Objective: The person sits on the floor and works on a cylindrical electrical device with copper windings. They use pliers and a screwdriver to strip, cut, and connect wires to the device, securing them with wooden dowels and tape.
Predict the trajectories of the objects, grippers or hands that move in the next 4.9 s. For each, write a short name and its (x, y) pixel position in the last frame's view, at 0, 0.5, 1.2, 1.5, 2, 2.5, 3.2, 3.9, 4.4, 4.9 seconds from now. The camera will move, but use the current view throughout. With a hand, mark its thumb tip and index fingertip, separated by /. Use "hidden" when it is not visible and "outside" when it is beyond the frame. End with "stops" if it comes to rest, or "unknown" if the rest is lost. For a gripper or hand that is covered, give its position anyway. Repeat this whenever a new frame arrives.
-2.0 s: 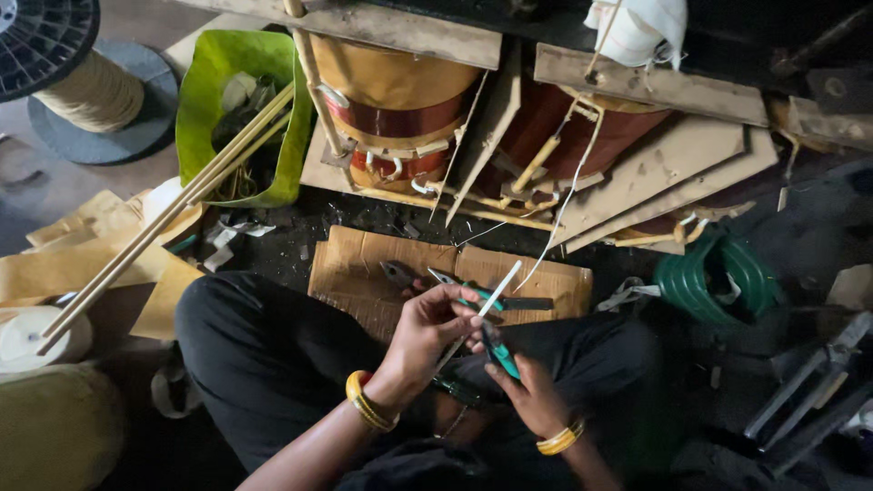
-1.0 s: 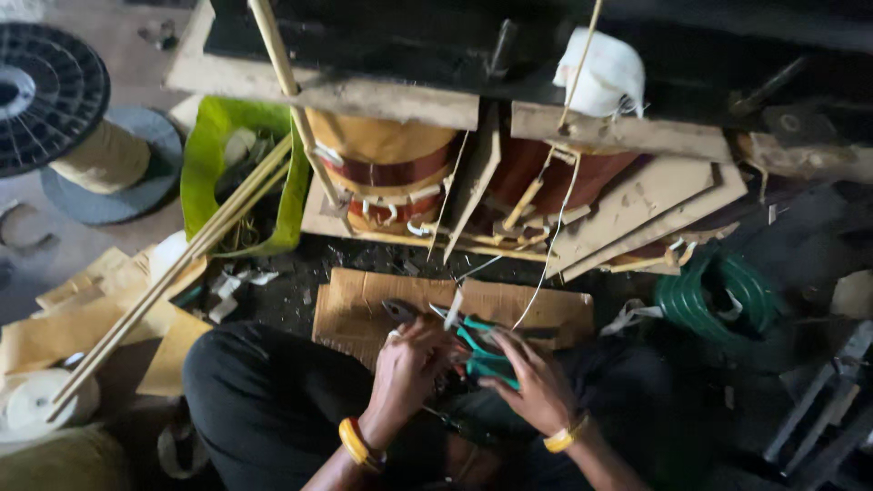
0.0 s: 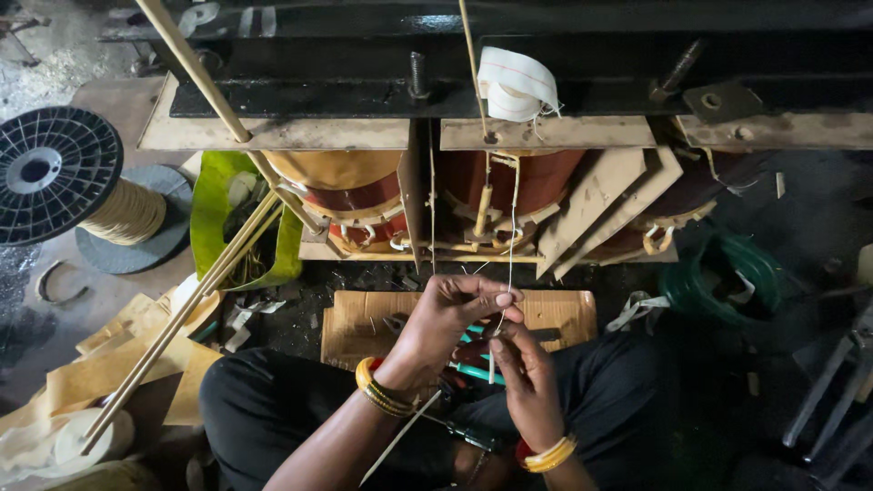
teal-handled needle-nose pliers: (471, 331) (471, 331) (471, 331) (471, 331) (471, 331) (471, 331) (485, 345) (491, 335) (496, 331) (487, 337)
short white sleeve piece: (492, 363) (486, 370) (514, 240) (514, 214) (512, 189) stops
thin coil lead wire: (511, 259) (509, 256) (512, 201) (514, 197) (512, 201) (515, 223) (488, 259) (495, 251) (499, 258) (515, 256)
left hand: (507, 292)/(518, 297) (501, 293)/(513, 298) (519, 223)/(510, 218) (521, 216)/(534, 199) (527, 211)/(508, 197) (516, 231)/(532, 243) (462, 300)/(456, 294) (456, 305)/(450, 294) (463, 323)/(455, 313) (483, 272)/(482, 263)
right hand: (496, 345)/(487, 335) (489, 340)/(476, 343) (516, 263)/(518, 249) (526, 253)/(518, 231) (525, 266)/(508, 266) (524, 288)/(516, 272) (482, 374)/(474, 348) (485, 350)/(481, 345) (485, 345)/(488, 322) (543, 272)/(538, 247)

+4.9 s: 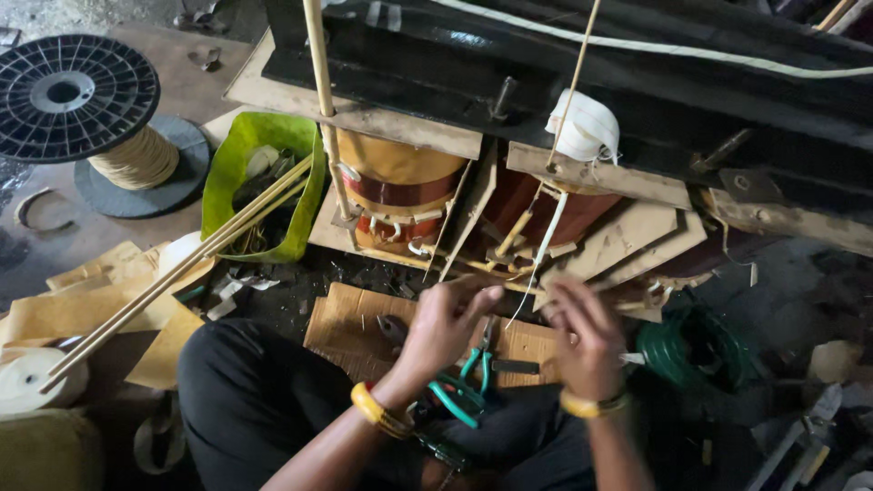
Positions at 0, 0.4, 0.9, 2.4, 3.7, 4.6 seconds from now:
short white sleeve piece: (551, 228) (563, 204) (560, 196) (544, 215) (543, 216) (553, 197)
thin coil lead wire: (528, 286) (560, 213) (552, 202) (536, 217) (538, 216) (542, 206)
left hand: (499, 294)/(497, 287) (489, 247)/(495, 225) (480, 261)/(472, 243) (532, 226)/(522, 214) (533, 226)/(528, 205) (532, 219)/(531, 205)
right hand: (551, 307)/(551, 283) (542, 234)/(541, 219) (543, 224)/(539, 206) (562, 212)/(586, 202) (561, 209)/(586, 207) (554, 206)/(569, 202)

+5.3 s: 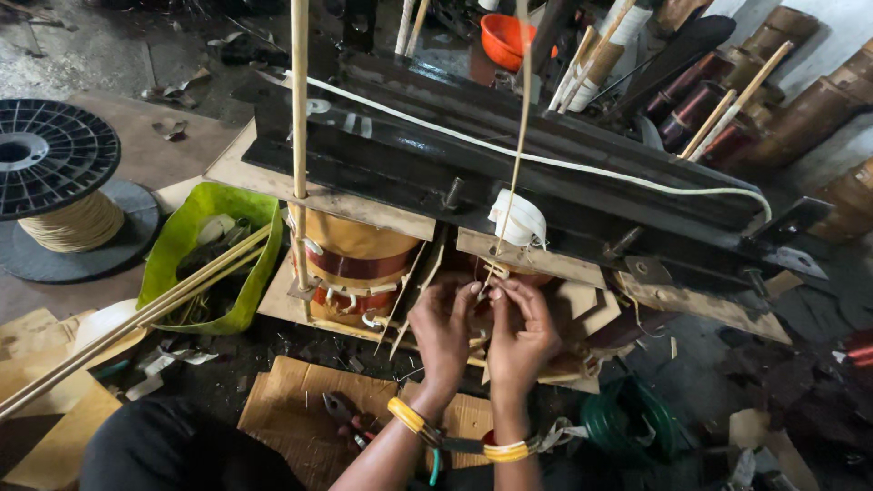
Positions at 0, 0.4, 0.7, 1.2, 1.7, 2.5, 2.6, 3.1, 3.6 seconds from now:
left hand: (472, 286)/(471, 281) (482, 303)/(479, 287) (471, 299)/(471, 291) (474, 297)/(477, 280) (471, 296)/(471, 287) (478, 300)/(477, 285) (476, 300)/(472, 288) (475, 287)/(478, 281) (477, 299)/(472, 287)
right hand: (498, 288)/(503, 280) (497, 287)/(521, 282) (484, 310)/(502, 299) (496, 286)/(511, 274) (481, 304)/(491, 299) (494, 296)/(515, 300) (481, 304)/(498, 306) (497, 289)/(506, 278) (478, 302)/(490, 301)

